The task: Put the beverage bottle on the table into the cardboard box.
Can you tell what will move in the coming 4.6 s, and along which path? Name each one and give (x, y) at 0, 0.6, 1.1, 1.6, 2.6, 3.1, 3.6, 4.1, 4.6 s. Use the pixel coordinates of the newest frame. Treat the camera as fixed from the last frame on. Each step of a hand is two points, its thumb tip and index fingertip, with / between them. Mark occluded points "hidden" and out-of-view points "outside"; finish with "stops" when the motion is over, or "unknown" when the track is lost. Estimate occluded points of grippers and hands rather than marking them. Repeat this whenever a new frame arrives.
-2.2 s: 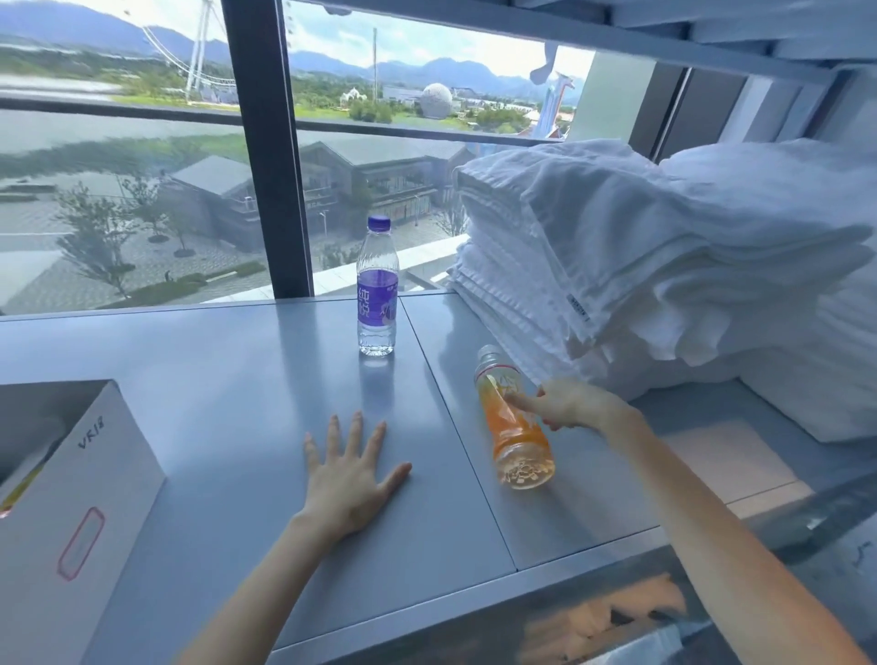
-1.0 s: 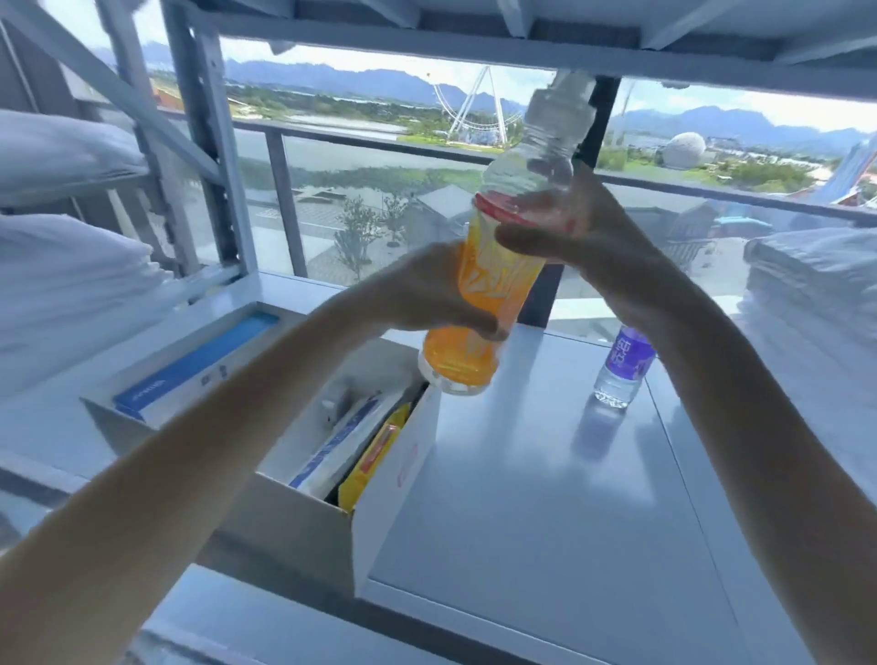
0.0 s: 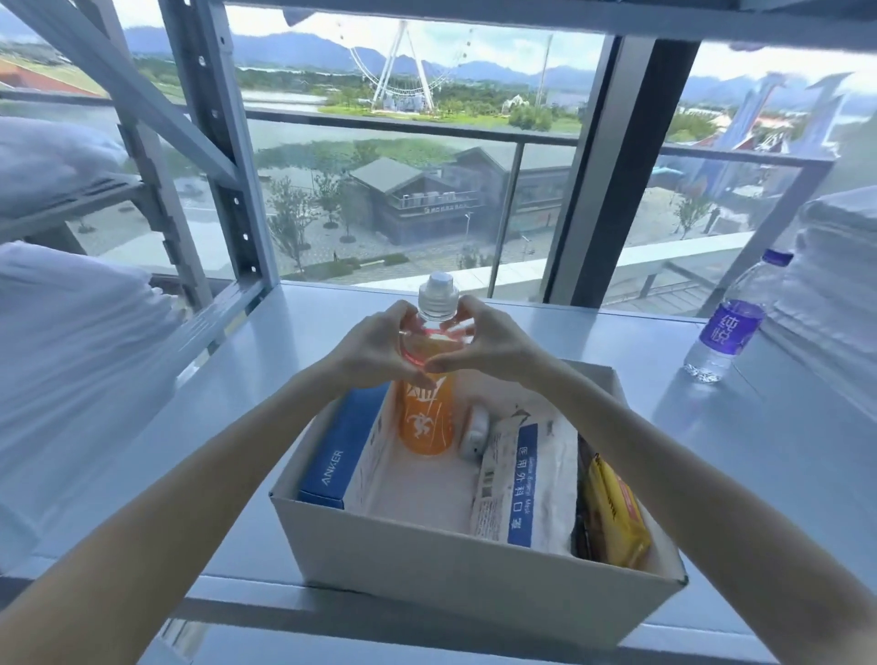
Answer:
orange drink bottle: (430, 377) (439, 360) stops
water bottle with purple label: (733, 322) (733, 322) (733, 322) (733, 322) (736, 337) (760, 278) (506, 361) (417, 419) (412, 417)
left hand: (428, 375)/(424, 328) (428, 389)/(398, 316) (625, 387)/(625, 350) (722, 466)/(677, 417) (689, 450)/(661, 415) unknown
right hand: (422, 366)/(440, 318) (458, 372)/(470, 313) (715, 375)/(722, 336) (809, 340)/(831, 315) (745, 310)/(766, 289) (860, 199)/(823, 202) (524, 288)/(514, 266) (397, 391)/(402, 345) (443, 380)/(442, 324)

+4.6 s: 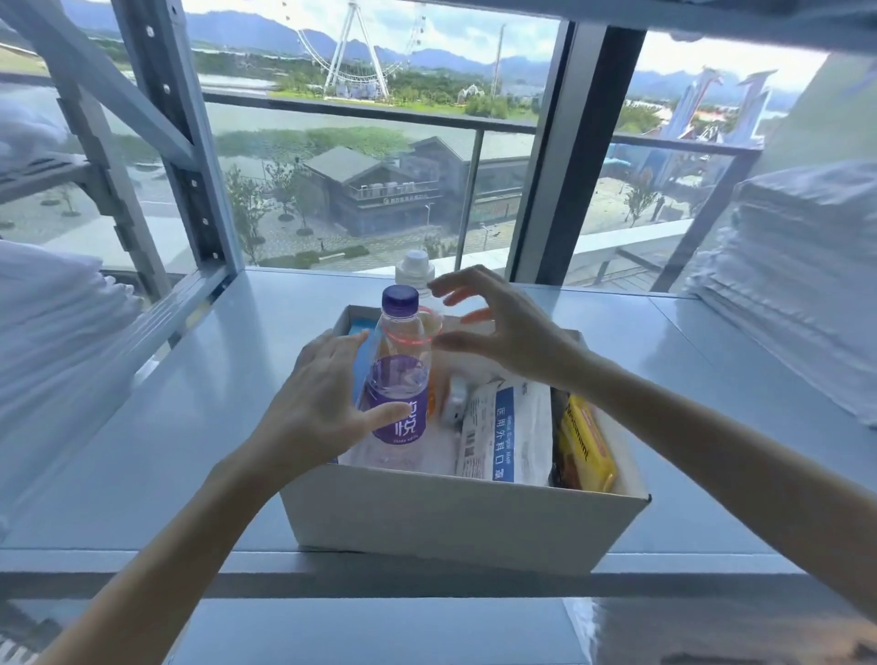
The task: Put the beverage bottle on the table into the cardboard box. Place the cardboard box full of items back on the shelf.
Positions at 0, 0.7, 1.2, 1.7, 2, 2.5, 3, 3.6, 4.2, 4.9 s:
water bottle with purple label: (399, 384) (398, 383) (397, 381) (395, 383) (392, 415) stops
white cardboard box: (459, 446) (459, 446) (459, 446) (459, 446) (459, 446) (457, 440) (460, 458) (463, 446) (464, 487) outside
white mask packet with blue stripe: (504, 432) (493, 430) (479, 432) (495, 431) (501, 447) stops
left hand: (408, 405)/(371, 324) (429, 392)/(394, 333) (429, 396)/(394, 331) (430, 395)/(401, 342) (412, 413)/(367, 349) (428, 544)/(427, 487) (406, 474)/(365, 394) (326, 367)/(328, 330) (285, 423)/(282, 403) unknown
right hand: (430, 342)/(426, 291) (499, 387)/(493, 389) (468, 391)/(463, 393) (528, 408)/(498, 403) (518, 437)/(502, 426) (464, 538)/(490, 485) (559, 457)/(575, 405) (586, 421)/(584, 397) (619, 445)/(608, 420) outside

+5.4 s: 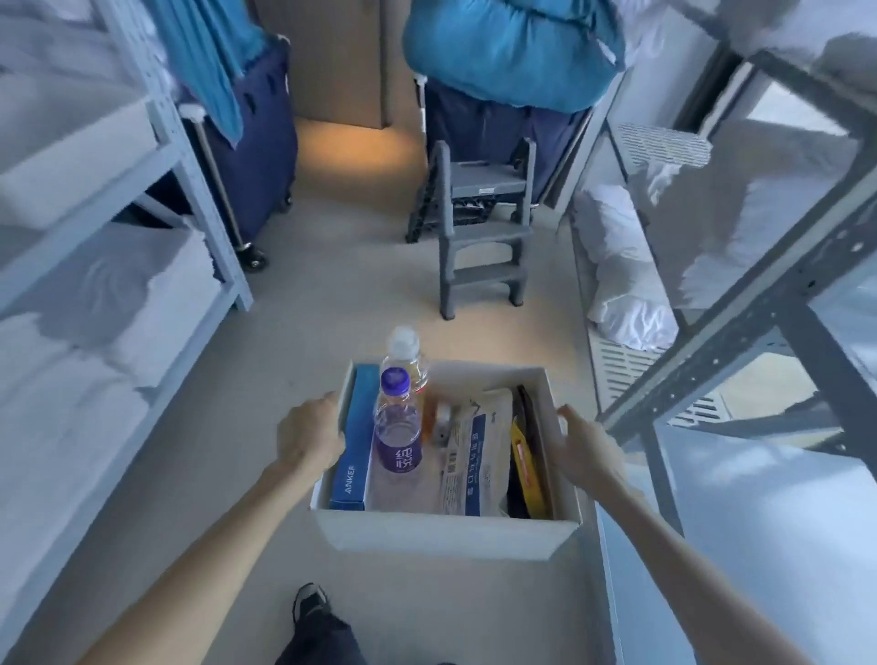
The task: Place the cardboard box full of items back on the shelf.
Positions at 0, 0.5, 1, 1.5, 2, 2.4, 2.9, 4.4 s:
white cardboard box: (445, 462) (218, 410) (120, 378) (110, 252) (60, 156) outside outside outside
left hand: (330, 425)/(330, 411) (86, 420)/(79, 404) outside outside outside outside outside outside
right hand: (560, 431)/(554, 409) (309, 352)/(315, 332) (217, 310)/(212, 295) (182, 198)/(171, 192) (130, 109)/(117, 95) (67, 32)/(55, 16) (15, 12)/outside (40, 103)/(35, 104)

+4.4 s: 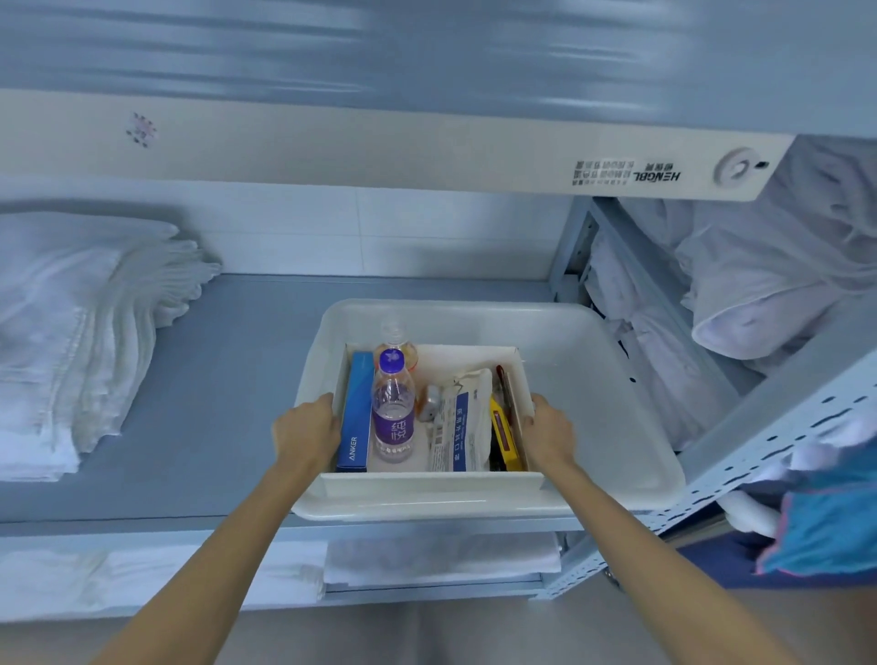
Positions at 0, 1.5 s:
left hand: (337, 406)/(327, 404) (382, 491)/(373, 443)
right hand: (526, 410)/(528, 397) (548, 506)/(562, 461)

